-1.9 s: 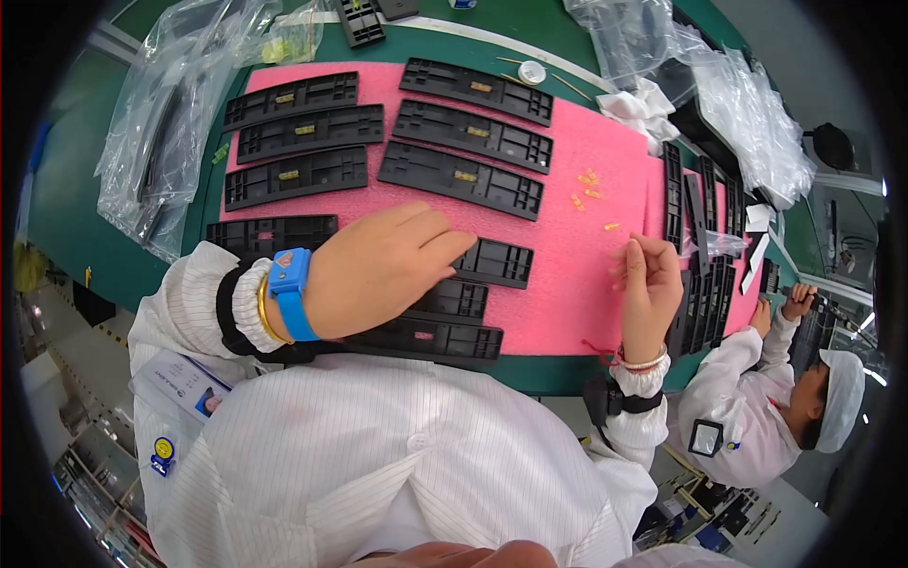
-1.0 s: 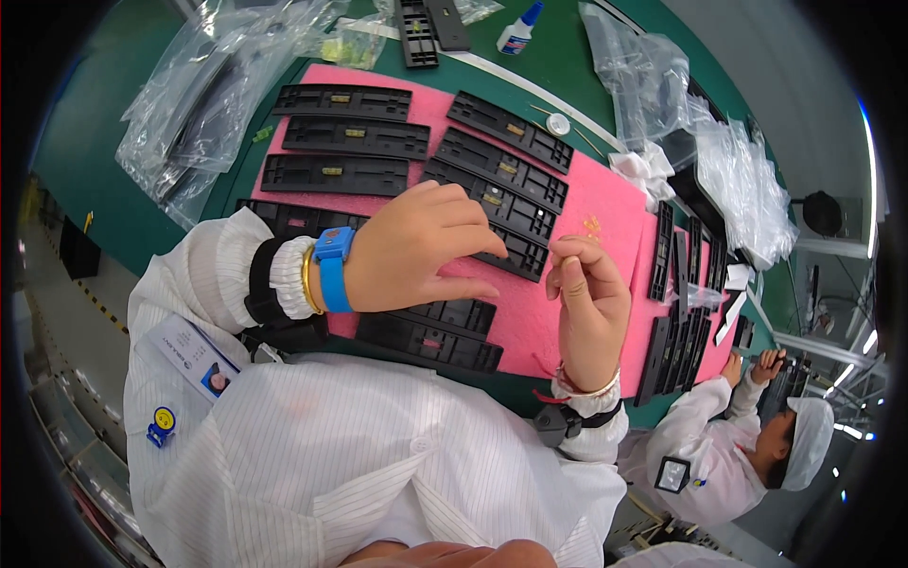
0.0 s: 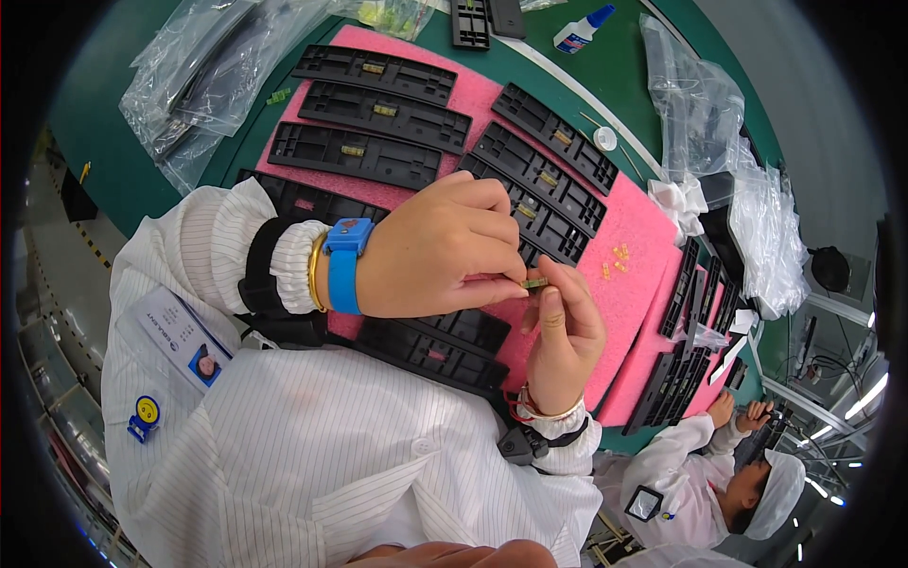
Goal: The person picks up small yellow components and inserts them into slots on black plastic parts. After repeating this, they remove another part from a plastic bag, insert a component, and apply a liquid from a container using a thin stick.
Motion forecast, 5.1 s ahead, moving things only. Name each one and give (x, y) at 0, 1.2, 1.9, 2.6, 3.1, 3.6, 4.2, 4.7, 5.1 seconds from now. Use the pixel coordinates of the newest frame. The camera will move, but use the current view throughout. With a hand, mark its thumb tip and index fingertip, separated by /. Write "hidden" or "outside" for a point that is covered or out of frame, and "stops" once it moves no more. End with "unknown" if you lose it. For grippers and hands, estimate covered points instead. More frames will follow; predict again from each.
black plastic slotted part: (444, 321) (444, 321) (444, 321) (444, 321) (444, 321) (445, 315) (474, 296) stops
left hand: (499, 296)/(508, 280) (505, 296)/(516, 277) (506, 294)/(521, 275) (501, 292)/(515, 276) (497, 293)/(512, 275) (433, 299)/(442, 280) (486, 283)/(503, 268) (486, 285)/(507, 271) (494, 284)/(510, 272)
right hand: (546, 289)/(535, 262) (533, 295)/(534, 275) (531, 292)/(541, 268) (521, 296)/(531, 277) (538, 293)/(549, 280) (524, 291)/(534, 268) (512, 298)/(526, 276) stops

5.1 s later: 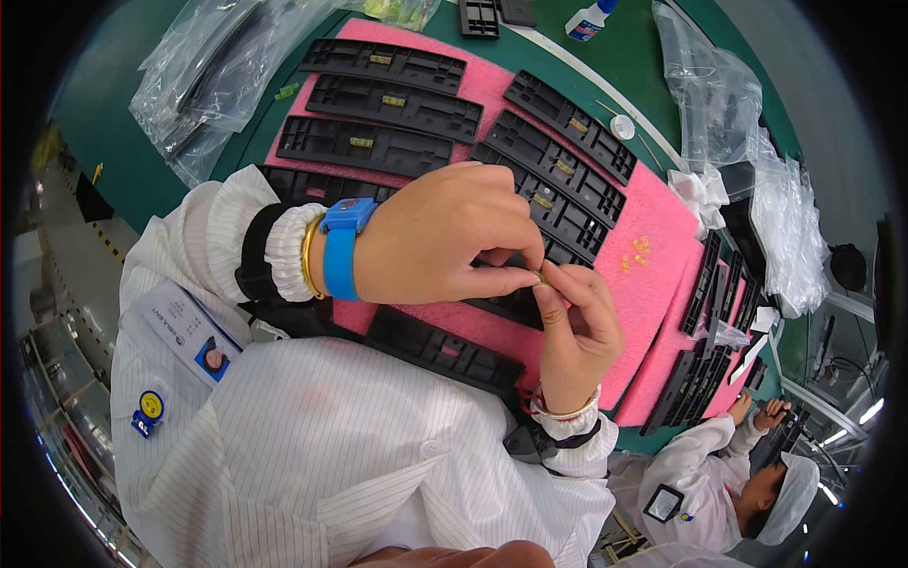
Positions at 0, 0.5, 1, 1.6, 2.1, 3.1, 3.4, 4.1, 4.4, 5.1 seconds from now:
small yellow level vial: (541, 277) (531, 289) (557, 295) (541, 303) (515, 292) hidden hidden hidden hidden hidden
left hand: (509, 278)/(525, 266) (454, 297)/(473, 268) (422, 404)/(387, 411) (336, 398)/(312, 404) (434, 375)/(447, 367) (457, 307)/(481, 278) (459, 304)/(481, 280) (456, 315)/(483, 281) (460, 317)/(476, 289) (475, 292)/(474, 282)
right hand: (532, 289)/(542, 268) (532, 304)/(541, 287) (550, 301)/(562, 292) (537, 312)/(550, 302) (518, 305)/(531, 292) (498, 316)/(505, 298) (501, 318)/(507, 301) stops

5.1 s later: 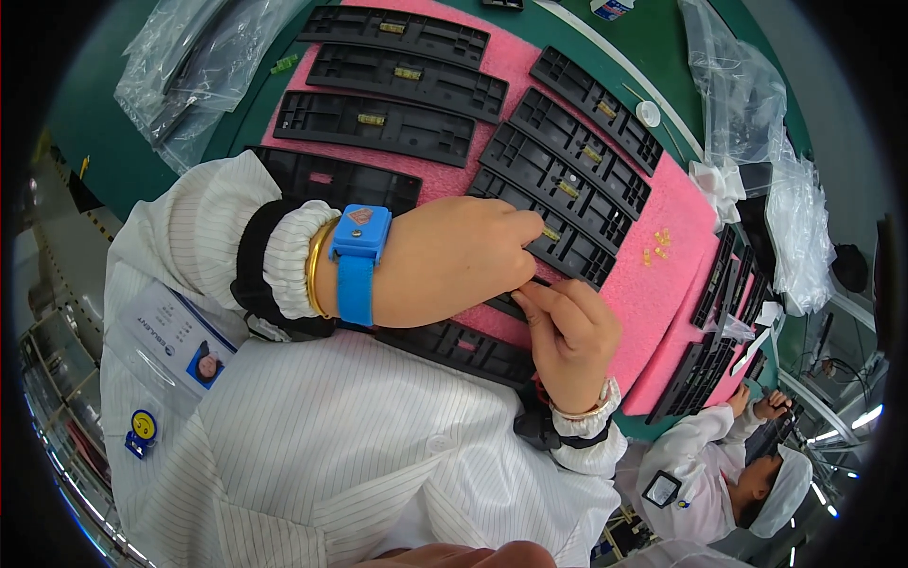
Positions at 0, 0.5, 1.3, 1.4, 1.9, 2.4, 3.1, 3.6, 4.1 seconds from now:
left hand: (492, 283)/(492, 272) (485, 289)/(490, 276) (488, 303)/(505, 278) (491, 301)/(504, 279) (493, 291)/(498, 280) (489, 291)/(493, 279) (492, 295)/(501, 287) (489, 298)/(496, 288) (483, 303)/(494, 290)
right hand: (522, 302)/(526, 286) (526, 303)/(535, 291) (526, 301)/(533, 291) (525, 301)/(532, 291) (535, 301)/(543, 295) (527, 295)/(540, 306) (524, 293)/(536, 303) stops

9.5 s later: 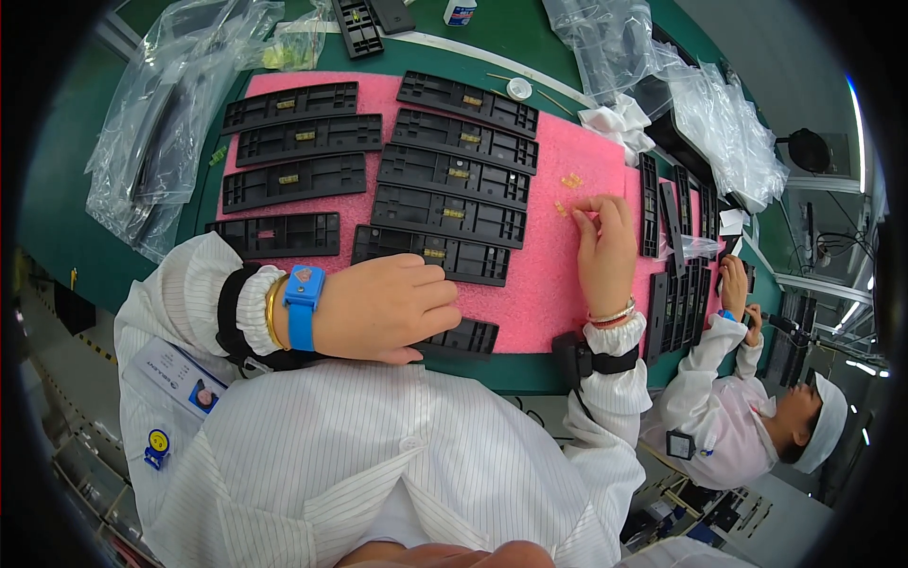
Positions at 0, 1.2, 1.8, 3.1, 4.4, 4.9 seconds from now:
black plastic slotted part: (428, 331) (430, 303) stops
small yellow level vial: (565, 210) (474, 264) (476, 261) (475, 265) (472, 259) (468, 260)
left hand: (409, 356)/(442, 322) (458, 287)/(459, 261) (454, 279)/(461, 258) (449, 282)/(457, 263) stops
right hand: (581, 215)/(585, 205) (479, 272)/(479, 252) (473, 274)/(481, 243) (466, 278)/(478, 260) stops

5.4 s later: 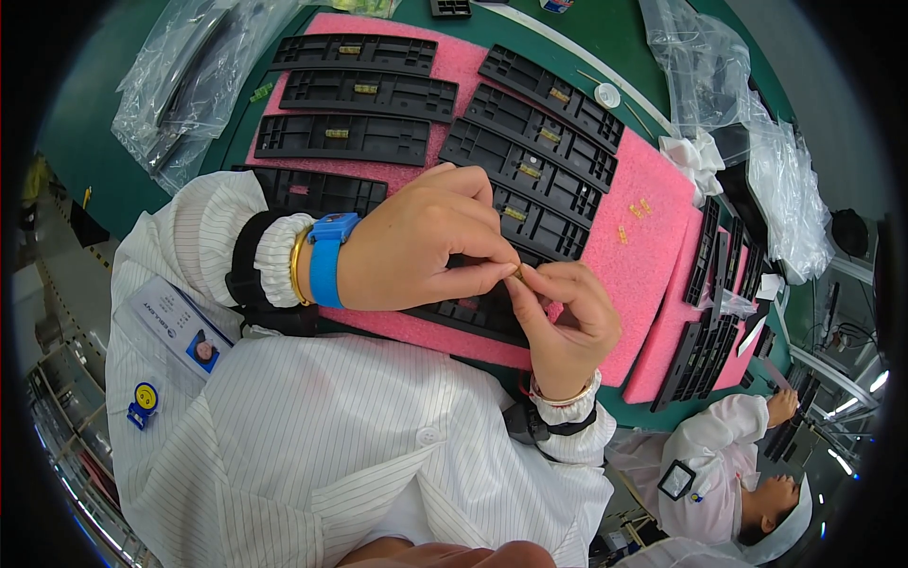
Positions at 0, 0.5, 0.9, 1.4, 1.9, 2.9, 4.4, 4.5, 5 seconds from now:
black plastic slotted part: (482, 256) (482, 256) (482, 256) (482, 256) (482, 256) (482, 256) (513, 261) (511, 262) (483, 257)
small yellow level vial: (518, 271) (531, 279) (530, 283) (524, 289) (522, 285) (494, 260) (559, 264) (567, 267) (575, 271)
left hand: (493, 281)/(510, 267) (503, 277)/(515, 265) (507, 287)/(531, 271) (512, 294)/(521, 282) (513, 291)/(519, 277) (475, 256)/(480, 247) (429, 331)/(478, 296) (437, 329)/(485, 294) (444, 332)/(482, 293)
right hand: (509, 286)/(524, 272) (514, 286)/(533, 272) (510, 291)/(535, 293) (506, 293)/(530, 297) (501, 291)/(526, 293) (500, 279)/(527, 269) (544, 284)/(565, 278) (561, 283)/(581, 278) (569, 281)/(588, 275)

